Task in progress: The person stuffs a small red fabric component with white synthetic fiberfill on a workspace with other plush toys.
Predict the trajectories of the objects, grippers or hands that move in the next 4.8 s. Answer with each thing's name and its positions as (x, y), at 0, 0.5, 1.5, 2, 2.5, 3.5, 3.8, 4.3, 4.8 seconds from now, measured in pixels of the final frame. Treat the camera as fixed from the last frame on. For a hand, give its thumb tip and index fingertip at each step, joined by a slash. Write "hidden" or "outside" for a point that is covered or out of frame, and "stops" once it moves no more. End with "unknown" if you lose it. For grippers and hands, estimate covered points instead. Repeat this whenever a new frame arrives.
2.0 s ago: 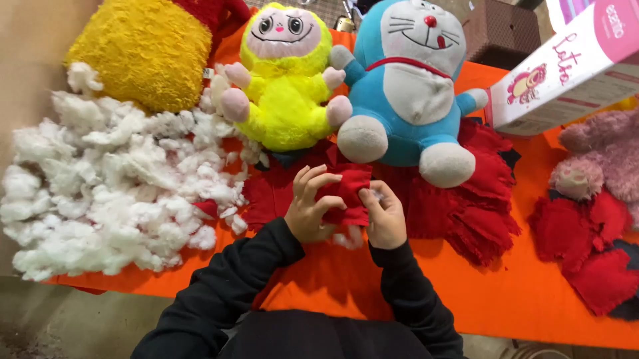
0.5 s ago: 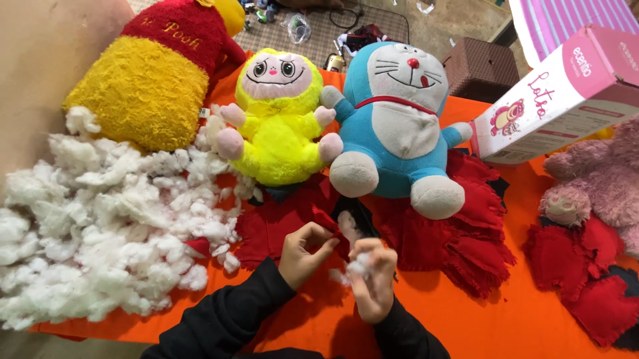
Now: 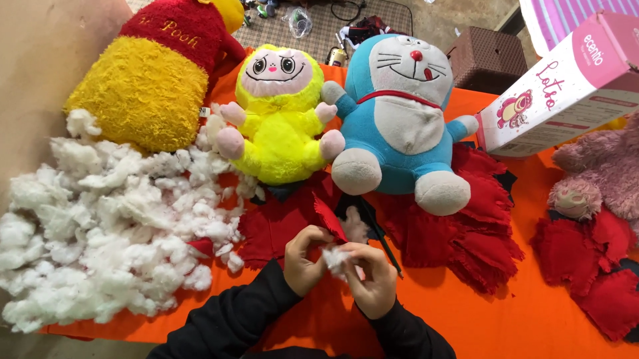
small red fabric pouch: (329, 219) (323, 215) (325, 218) (329, 229) (341, 231) (318, 213) (315, 213) (317, 224) (320, 226)
small tuft of white fiberfill: (335, 259) (337, 247) hidden hidden hidden (352, 234) (354, 229) (356, 235) hidden
left hand: (335, 253)/(330, 240) (335, 251)/(328, 244) (336, 248)/(334, 242) (343, 267)/(343, 260) (345, 268)/(346, 259) (327, 226)/(316, 212) (328, 227)/(319, 208) (339, 239)/(326, 226) (342, 239)/(333, 230)
right hand: (342, 267)/(351, 254) (337, 260)/(334, 250) (346, 252)/(342, 235) (346, 255)/(349, 241) (357, 257)/(355, 236) (355, 234)/(355, 223) (357, 229)/(361, 226) (343, 236)/(350, 230) (344, 246)/(335, 245)

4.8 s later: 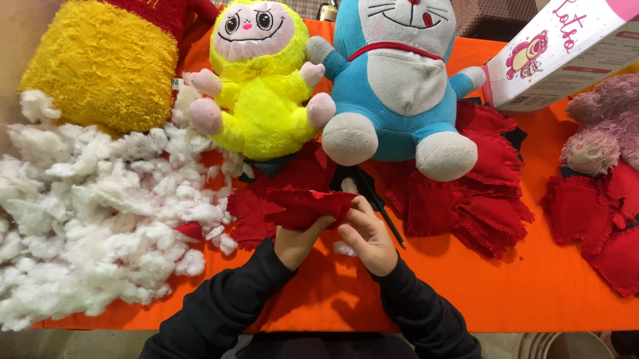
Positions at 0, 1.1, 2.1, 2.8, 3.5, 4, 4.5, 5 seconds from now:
small red fabric pouch: (309, 206) (314, 196) (327, 197) (324, 197) (326, 200) (342, 210) (346, 203) (339, 205)
left hand: (335, 217)/(325, 208) (327, 211)/(323, 201) (334, 213)/(333, 213) (336, 214)/(333, 207) (337, 216)/(331, 204) (325, 217)/(334, 191) (330, 206)/(331, 204) (332, 216)/(328, 204)
right hand: (335, 227)/(326, 226) (317, 236)/(334, 229) (326, 234)/(339, 230) (338, 220)/(346, 217) (332, 227)/(341, 214) (354, 215)/(361, 190) (346, 205)/(346, 207) (323, 206)/(332, 198)

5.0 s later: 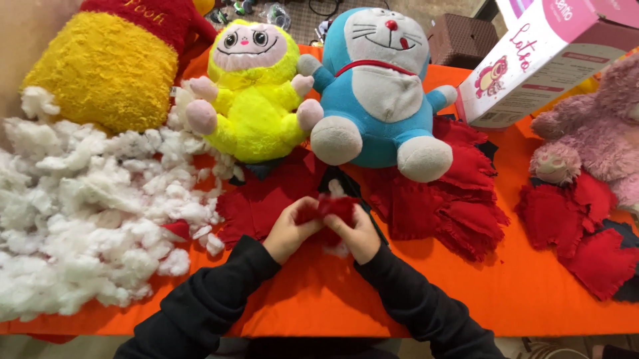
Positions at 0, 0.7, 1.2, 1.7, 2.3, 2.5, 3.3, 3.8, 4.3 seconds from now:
small red fabric pouch: (334, 212) (331, 222) (330, 221) (331, 226) (327, 229) (330, 231) (330, 230) (328, 229) (338, 226)
left hand: (328, 222)/(324, 211) (335, 214)/(329, 201) (338, 212)/(319, 195) (337, 221)/(329, 201) (325, 222)/(330, 209) (326, 224)/(332, 209) (327, 224)/(331, 208) (325, 224)/(329, 207) (332, 232)/(337, 211)
right hand: (320, 213)/(329, 207) (340, 217)/(333, 219) (340, 212)/(343, 215) (343, 213)/(342, 220) (341, 221)/(335, 224) (342, 226)/(336, 226) (342, 223)/(340, 221) (343, 221)/(340, 222) (357, 213)/(351, 212)

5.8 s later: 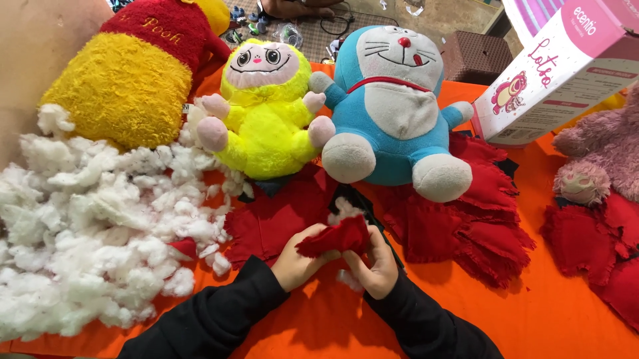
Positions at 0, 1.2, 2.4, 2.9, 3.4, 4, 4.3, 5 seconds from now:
small red fabric pouch: (336, 237) (345, 239) (344, 238) (346, 253) (339, 250) (335, 266) (336, 269) (336, 245)
left hand: (338, 254)/(338, 238) (333, 257)/(317, 252) (347, 249)/(342, 241) (346, 250)/(346, 239) (342, 247)/(343, 236) (337, 241)/(337, 235) (339, 243)/(337, 232) (334, 237)/(331, 233)
right hand: (348, 254)/(348, 235) (351, 250)/(346, 235) (347, 248)/(349, 238) (357, 241)/(355, 248) (355, 239)/(350, 239) (342, 244)/(339, 243) (340, 249)/(343, 247) (346, 242)/(350, 233)

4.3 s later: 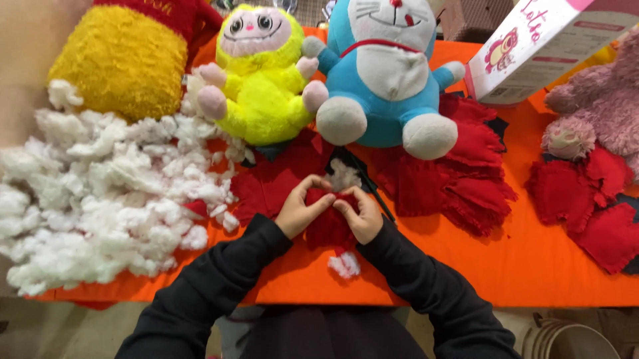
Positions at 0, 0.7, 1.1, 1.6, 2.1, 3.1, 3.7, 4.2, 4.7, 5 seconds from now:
small red fabric pouch: (330, 219) (330, 198) (328, 193) (325, 191) (334, 194) (330, 182) (328, 191) (324, 180) (325, 194) (324, 181)
left hand: (333, 197)/(331, 187) (328, 191)/(325, 188) (332, 203)/(328, 195) (334, 204)/(330, 193) (329, 207)/(330, 198) (330, 194)/(332, 178) (331, 196)/(330, 183) (328, 192)/(325, 179) (327, 186)/(328, 178) (323, 184)/(322, 180)
right hand: (333, 202)/(337, 200) (338, 195)/(342, 187) (341, 196)/(341, 191) (338, 196)/(337, 191) (340, 190)/(340, 189) (332, 182)/(334, 191) (341, 178)/(343, 196) (338, 178)/(330, 181) (334, 182)/(334, 194) (330, 182)/(333, 178)

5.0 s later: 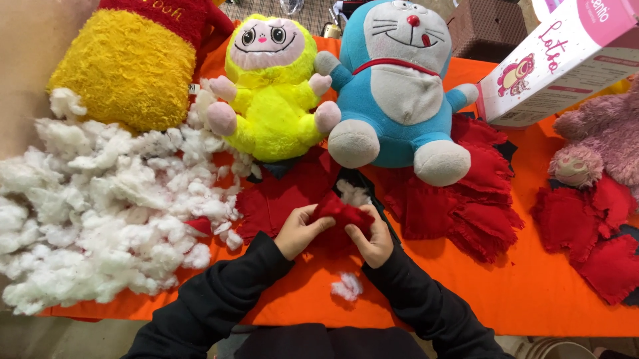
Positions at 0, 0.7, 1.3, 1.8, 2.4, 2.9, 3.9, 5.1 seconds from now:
small red fabric pouch: (341, 219) (337, 221) (342, 227) (342, 231) (344, 232) (340, 231) (344, 239) (348, 240)
left hand: (340, 222)/(339, 218) (345, 228)/(342, 218) (350, 241)/(344, 211) (337, 225)/(341, 221) (340, 225)/(343, 221) (339, 224)/(342, 219) (344, 227)/(349, 223) (353, 242)/(356, 220)
right hand: (348, 223)/(350, 217) (347, 228)/(355, 224) (358, 225)/(363, 225) (349, 246)/(357, 234) (351, 241)/(356, 229) (356, 244)/(362, 239) (354, 238)/(349, 242) (339, 241)/(346, 235)

